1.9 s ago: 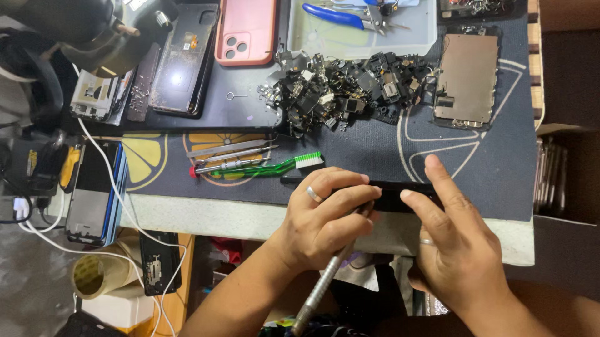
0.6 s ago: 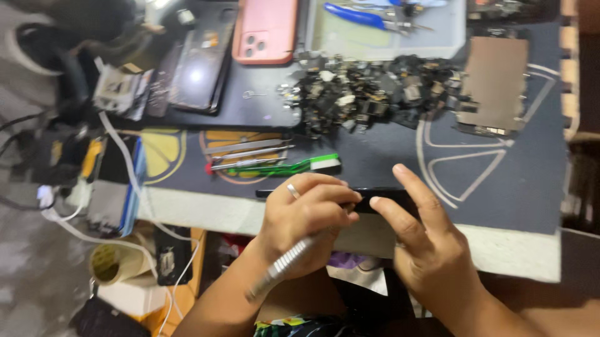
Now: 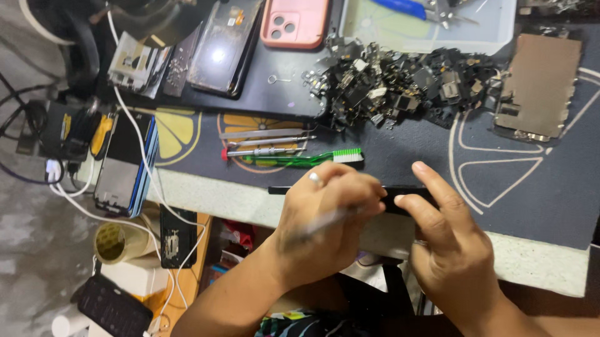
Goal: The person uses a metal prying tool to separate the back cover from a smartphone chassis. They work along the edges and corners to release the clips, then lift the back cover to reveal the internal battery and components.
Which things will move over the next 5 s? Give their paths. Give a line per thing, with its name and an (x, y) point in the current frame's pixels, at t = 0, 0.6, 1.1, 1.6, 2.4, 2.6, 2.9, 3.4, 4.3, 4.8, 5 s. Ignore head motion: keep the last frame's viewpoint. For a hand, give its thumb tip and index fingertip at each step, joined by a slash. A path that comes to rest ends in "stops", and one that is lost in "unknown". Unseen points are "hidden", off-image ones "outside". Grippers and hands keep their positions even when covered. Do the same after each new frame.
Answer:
black smartphone: (375, 197) (377, 196) (380, 197) (377, 199) (340, 202) (343, 197) (350, 197) (399, 199) (415, 204) (417, 201) (417, 197)
metal prying tool: (330, 221) (337, 276) (346, 228) (319, 279) (262, 259) (268, 266) (247, 269) (279, 256) (281, 257) (296, 114) (282, 173)
left hand: (374, 206)/(373, 199) (379, 230)/(367, 231) (383, 210)/(385, 211) (360, 225)/(348, 232) (309, 214)/(292, 229) (310, 215)/(294, 232) (282, 212)/(269, 229) (322, 203)/(302, 214) (322, 205)/(304, 218) (327, 174)/(316, 146) (316, 176)/(303, 168)
right hand: (423, 227)/(407, 195) (436, 226)/(421, 197) (437, 221)/(423, 199) (436, 222)/(425, 199) (388, 219)/(361, 195) (350, 213)/(329, 195) (353, 207)/(330, 194) (407, 212)/(387, 187) (367, 210)/(350, 187) (364, 200)/(352, 186) (362, 192)/(352, 179)

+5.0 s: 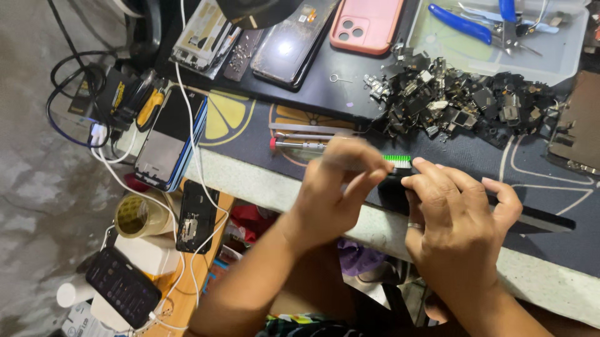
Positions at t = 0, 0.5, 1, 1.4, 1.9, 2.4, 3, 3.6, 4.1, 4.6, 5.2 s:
black smartphone: (478, 204) (479, 201) (478, 204) (480, 198) (478, 197) (479, 196) (479, 198) (457, 157) (479, 165) (485, 177) (520, 171)
metal prying tool: (349, 163) (360, 253) (345, 115) (324, 166) (321, 193) (327, 174) (324, 190) (382, 207) (472, 220) (410, 73) (450, 160)
left hand: (382, 170)/(374, 160) (388, 195)/(379, 206) (379, 157)/(367, 135) (374, 174)/(359, 160) (374, 179)/(356, 175) (376, 173)/(358, 163) (382, 185)/(364, 178) (448, 153)/(445, 139) (508, 200)/(531, 150) (516, 118)/(488, 104) (564, 142)/(568, 126)
right hand: (415, 194)/(412, 179) (413, 200)/(413, 182) (413, 196)/(411, 182) (407, 187)/(415, 175) (426, 184)/(419, 166) (396, 196)/(424, 156) (392, 209)/(424, 166) (399, 167)/(484, 130) (444, 169)/(500, 145) (405, 203)/(523, 148) (475, 161)/(547, 151)

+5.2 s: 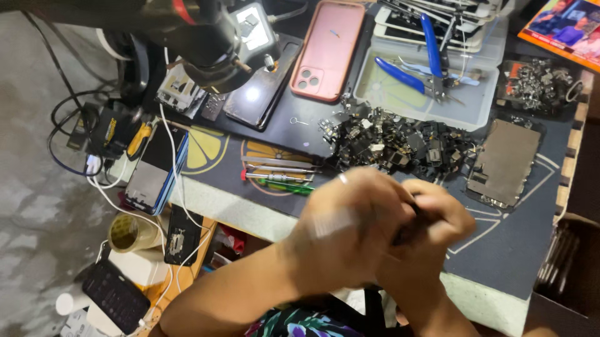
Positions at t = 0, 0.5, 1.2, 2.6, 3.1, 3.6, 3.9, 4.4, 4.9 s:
black smartphone: (409, 220) (415, 216) (398, 224) (399, 230) (398, 227) (396, 228) (399, 228) (400, 229) (394, 230)
metal prying tool: (333, 225) (345, 264) (354, 298) (320, 253) (321, 240) (326, 171) (325, 180) (326, 199) (356, 320)
left hand: (403, 215)/(400, 207) (411, 235)/(401, 232) (384, 260)/(369, 260) (397, 239)/(378, 235) (395, 232)/(379, 228) (397, 215)/(377, 199) (395, 217)/(377, 202) (397, 224)/(381, 215) (370, 270)/(365, 277)
right hand: (381, 210)/(426, 207) (387, 213)/(428, 217) (370, 213)/(423, 212) (354, 227)/(401, 220) (346, 226)/(408, 217) (352, 224)/(416, 215) (357, 216)/(418, 217) (361, 215)/(410, 218) (364, 218)/(408, 217)

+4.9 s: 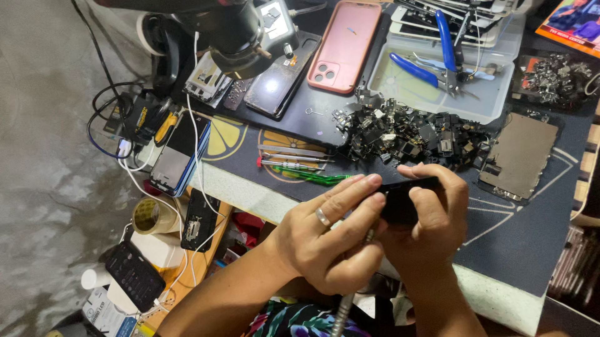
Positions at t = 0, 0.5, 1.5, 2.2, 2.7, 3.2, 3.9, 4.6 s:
black smartphone: (399, 200) (399, 204) (399, 204) (393, 202) (393, 200) (390, 205) (383, 209) (394, 207)
metal prying tool: (356, 276) (320, 185) (326, 284) (304, 171) (302, 168) (306, 262) (308, 288) (288, 158)
left hand: (373, 232)/(367, 236) (381, 199)/(370, 186) (383, 217)/(372, 224) (365, 192)/(353, 188) (368, 195)/(354, 187) (373, 216)/(362, 223) (368, 225)/(354, 237) (359, 195)/(342, 182)
right hand: (371, 190)/(413, 186) (354, 201)/(408, 192) (372, 205)/(409, 188) (352, 195)/(399, 186) (351, 207)/(390, 189) (363, 205)/(392, 199) (360, 221)/(394, 201) (352, 211)/(438, 202)

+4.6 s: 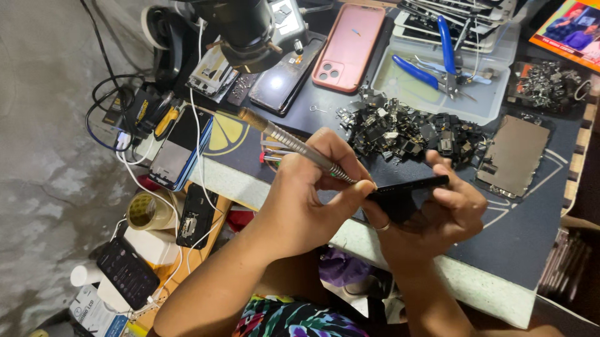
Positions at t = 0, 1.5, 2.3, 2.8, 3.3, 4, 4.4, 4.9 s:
black smartphone: (401, 198) (360, 188) (354, 194) (353, 199) (385, 198) (404, 185) (398, 188) (395, 189)
metal prying tool: (302, 148) (307, 225) (278, 153) (294, 132) (335, 123) (355, 254) (350, 258) (346, 262)
left hand: (370, 185)/(354, 172) (342, 175)/(327, 178) (330, 164)/(313, 153) (338, 160)/(322, 147) (394, 154)/(376, 142) (381, 209)/(375, 204) (375, 202)/(364, 214) (370, 207)/(360, 215)
right hand: (360, 203)/(444, 193) (342, 187)/(366, 161) (336, 200)/(362, 168) (336, 209)/(371, 169) (341, 203)/(404, 159) (377, 193)/(437, 164) (370, 192)/(412, 171) (365, 196)/(407, 175)

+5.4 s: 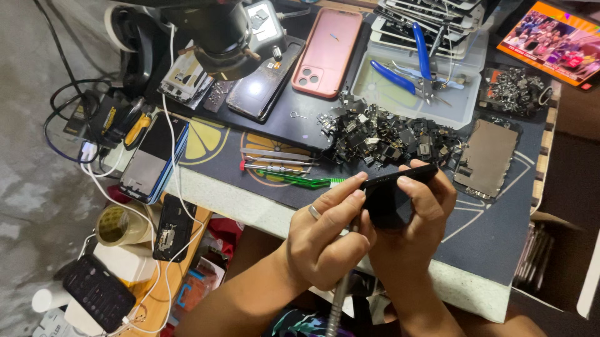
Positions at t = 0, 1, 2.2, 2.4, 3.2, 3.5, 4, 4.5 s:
black smartphone: (391, 197) (403, 196) (385, 218) (391, 220) (368, 211) (368, 212) (372, 214) (376, 210)
metal prying tool: (344, 276) (306, 212) (375, 245) (367, 231) (388, 260) (387, 267) (357, 229) (351, 179)
left hand: (368, 210)/(358, 229) (383, 208)/(362, 204) (407, 214)/(411, 204) (410, 215)/(409, 206) (402, 224)/(404, 219) (401, 225)/(396, 224) (400, 214)/(394, 210) (393, 202)/(384, 190)
right hand: (361, 204)/(405, 181) (366, 203)/(428, 190) (390, 213)/(406, 209) (374, 221)/(406, 212) (387, 210)/(402, 203) (373, 214)/(402, 204) (366, 210)/(405, 205) (377, 214)/(409, 203)

